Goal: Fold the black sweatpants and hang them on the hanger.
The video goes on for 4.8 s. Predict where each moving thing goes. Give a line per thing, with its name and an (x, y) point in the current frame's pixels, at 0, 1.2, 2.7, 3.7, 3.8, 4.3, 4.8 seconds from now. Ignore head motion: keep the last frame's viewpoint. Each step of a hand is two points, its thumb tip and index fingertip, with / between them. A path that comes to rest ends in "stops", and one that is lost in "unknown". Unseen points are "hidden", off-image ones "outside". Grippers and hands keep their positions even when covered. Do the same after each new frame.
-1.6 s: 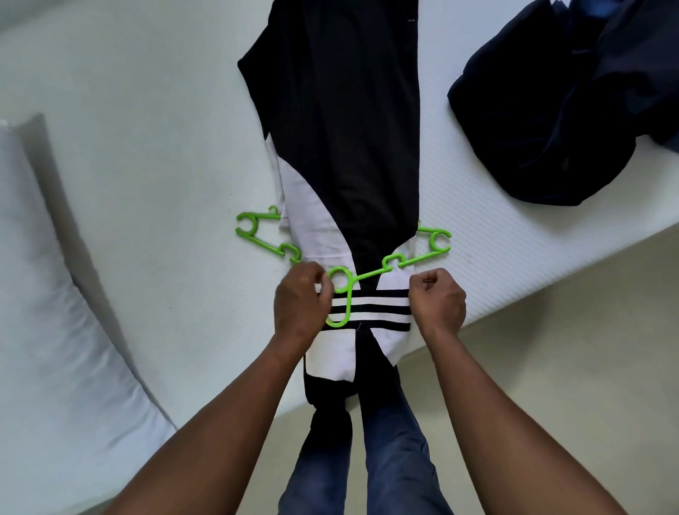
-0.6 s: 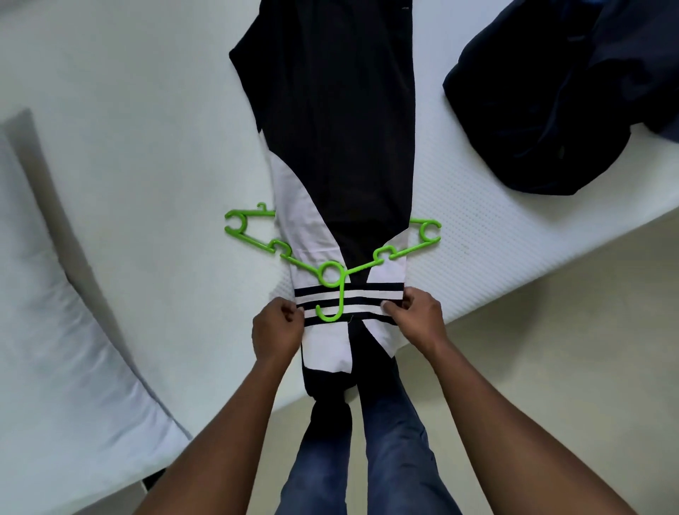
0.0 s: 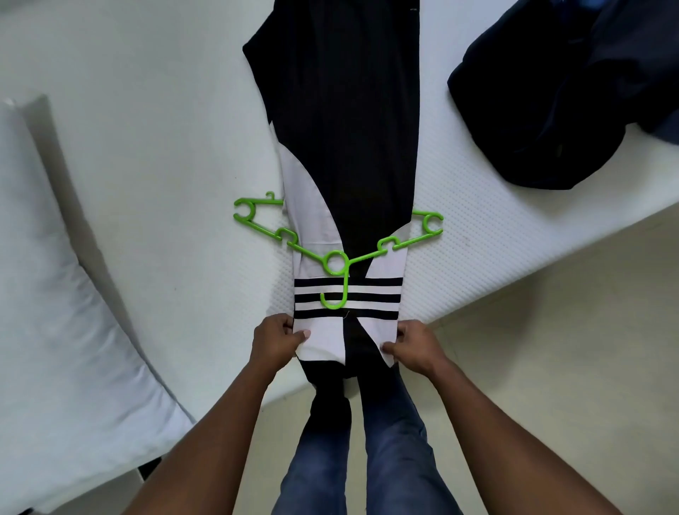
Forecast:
left hand: (308, 333)/(298, 333) (293, 291)/(286, 298) unknown
right hand: (382, 350)/(388, 348) (326, 303)/(329, 292) unknown

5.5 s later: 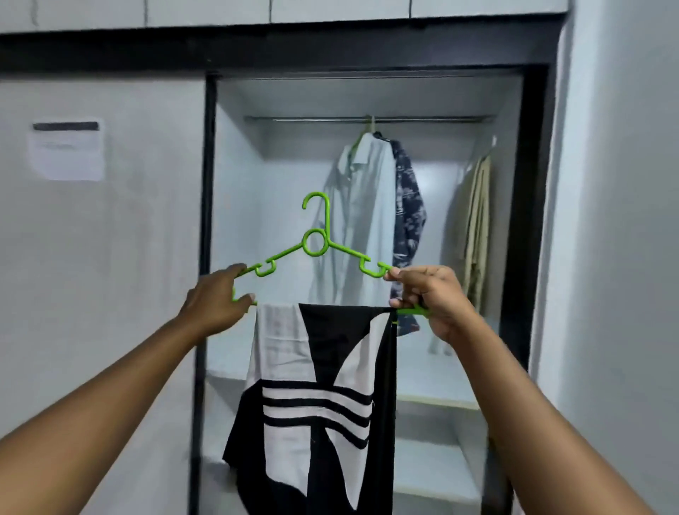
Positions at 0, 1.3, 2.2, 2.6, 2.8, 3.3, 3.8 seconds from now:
black sweatpants with white stripes: (318, 409) (449, 230) (467, 228) (458, 236) (455, 233) (448, 252) (448, 247)
green plastic hanger: (315, 247) (458, 140) (466, 155) (463, 156) (463, 154) (453, 169) (453, 169)
left hand: (251, 299)/(243, 269) (459, 182)/(457, 168) (481, 193)/(473, 185) (472, 204)/(464, 192) (467, 205)/(458, 191) (460, 223)/(456, 211) (445, 316)/(444, 301)
right hand: (390, 273)/(384, 280) (495, 128)/(498, 125) (488, 138)/(490, 139) (479, 143)/(478, 145) (481, 143)/(480, 139) (479, 178)/(479, 171) (470, 327)/(474, 319)

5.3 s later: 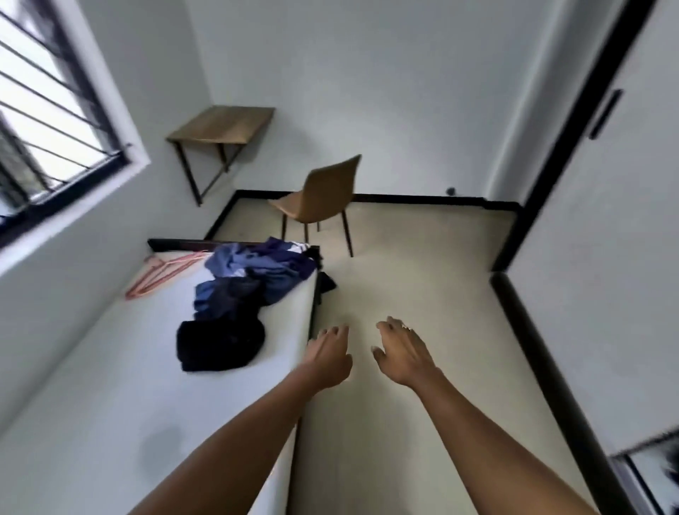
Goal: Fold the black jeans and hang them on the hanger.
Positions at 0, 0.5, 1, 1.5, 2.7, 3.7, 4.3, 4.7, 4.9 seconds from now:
black jeans: (223, 331) (223, 331) (223, 331) (223, 321) (218, 344) (274, 253) (360, 234) (358, 301) (350, 315)
left hand: (348, 355)/(345, 333) (279, 302)/(270, 294) (254, 266)/(245, 262) (235, 262)/(225, 265) (182, 301)/(178, 302) (282, 144)/(262, 150) (293, 271)/(286, 274) (192, 281)/(202, 273) (170, 289)/(191, 288)
right hand: (375, 345)/(382, 330) (312, 293)/(312, 286) (284, 261)/(282, 256) (257, 260)/(256, 261) (183, 286)/(182, 289) (269, 175)/(272, 180) (360, 70)/(360, 84) (423, 104)/(412, 137) (438, 106)/(418, 116)

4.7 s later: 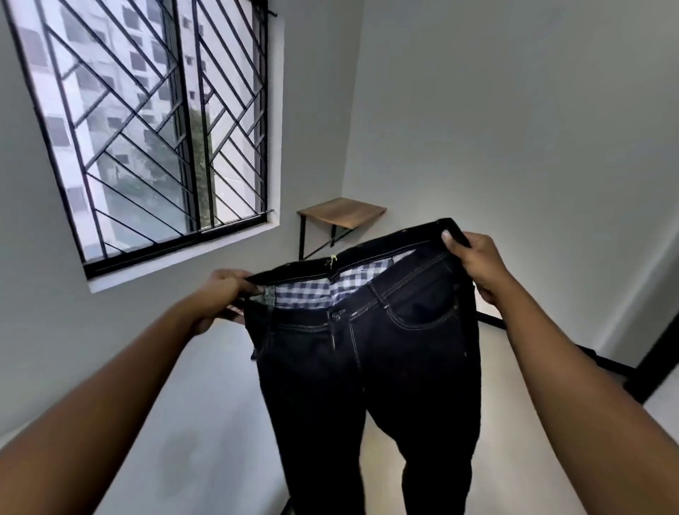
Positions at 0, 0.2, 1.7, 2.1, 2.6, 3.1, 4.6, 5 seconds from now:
black jeans: (371, 372) (363, 384) (375, 412) (367, 407) (377, 421) (368, 438) (438, 421) (426, 393)
left hand: (256, 296)/(264, 293) (242, 294)/(253, 298) (282, 266)/(272, 293) (254, 252)/(254, 273) (266, 266)/(266, 249) (253, 283)/(275, 289) (342, 340)/(344, 331) (321, 274)/(326, 262)
right hand: (440, 230)/(440, 250) (457, 234)/(445, 238) (484, 316)/(476, 302) (481, 314)/(485, 330) (486, 357)/(484, 351) (490, 374)/(472, 366) (525, 325)/(526, 305) (551, 300)/(531, 275)

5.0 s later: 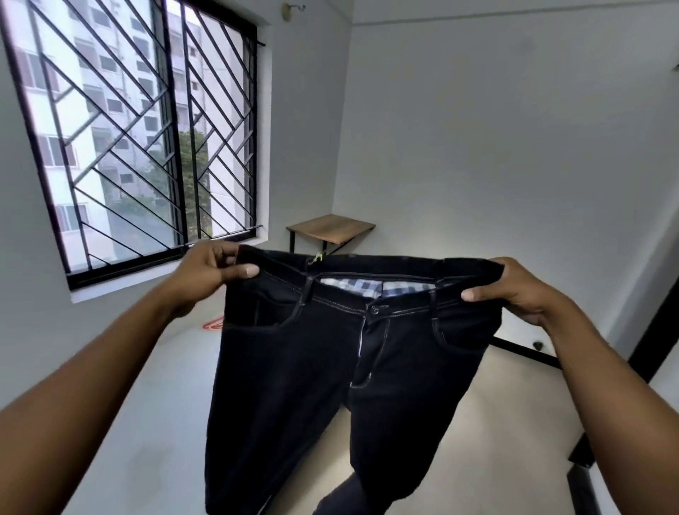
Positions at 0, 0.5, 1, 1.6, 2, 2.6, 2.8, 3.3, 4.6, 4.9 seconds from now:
black jeans: (339, 382) (337, 350) (322, 365) (315, 373) (307, 346) (293, 354) (285, 356) (319, 360) (209, 365) (202, 377)
left hand: (254, 274)/(261, 264) (287, 245)/(272, 254) (321, 224)/(307, 236) (224, 287)/(228, 297) (244, 334)/(252, 338) (222, 319)/(230, 294) (210, 306)/(212, 308) (244, 324)/(247, 331) (159, 399)/(162, 394) (156, 399)/(158, 399)
right hand: (467, 300)/(455, 278) (380, 251)/(392, 266) (327, 216)/(319, 240) (348, 216)/(339, 213) (355, 186)/(344, 185) (398, 202)/(387, 198) (392, 201)/(381, 197) (406, 212)/(399, 211) (235, 302)/(234, 301) (223, 323)/(222, 323)

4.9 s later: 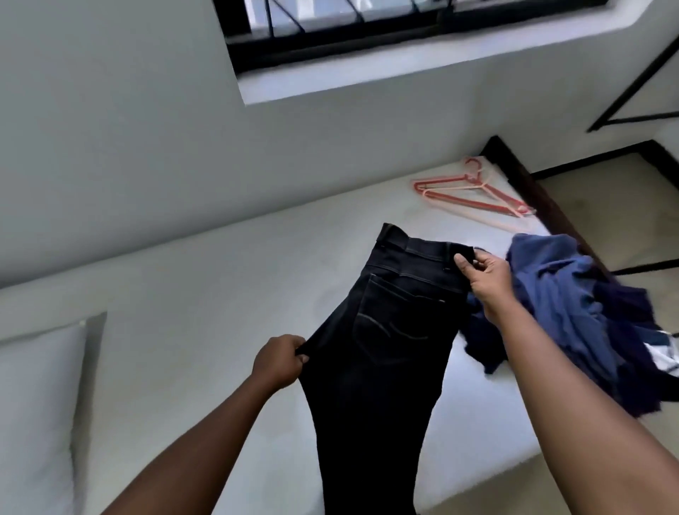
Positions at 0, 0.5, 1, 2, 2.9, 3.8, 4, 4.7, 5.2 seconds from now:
black jeans: (377, 372) (370, 335) (357, 309) (365, 378) (361, 383) (360, 376) (359, 371) (360, 367) (358, 337)
left hand: (302, 361)/(304, 363) (311, 322)/(318, 317) (318, 305)/(310, 311) outside outside outside outside outside (355, 405)/(355, 404)
right hand: (455, 262)/(452, 259) (403, 235)/(400, 237) (397, 249)/(401, 258) outside outside outside outside outside (366, 428)/(368, 413)

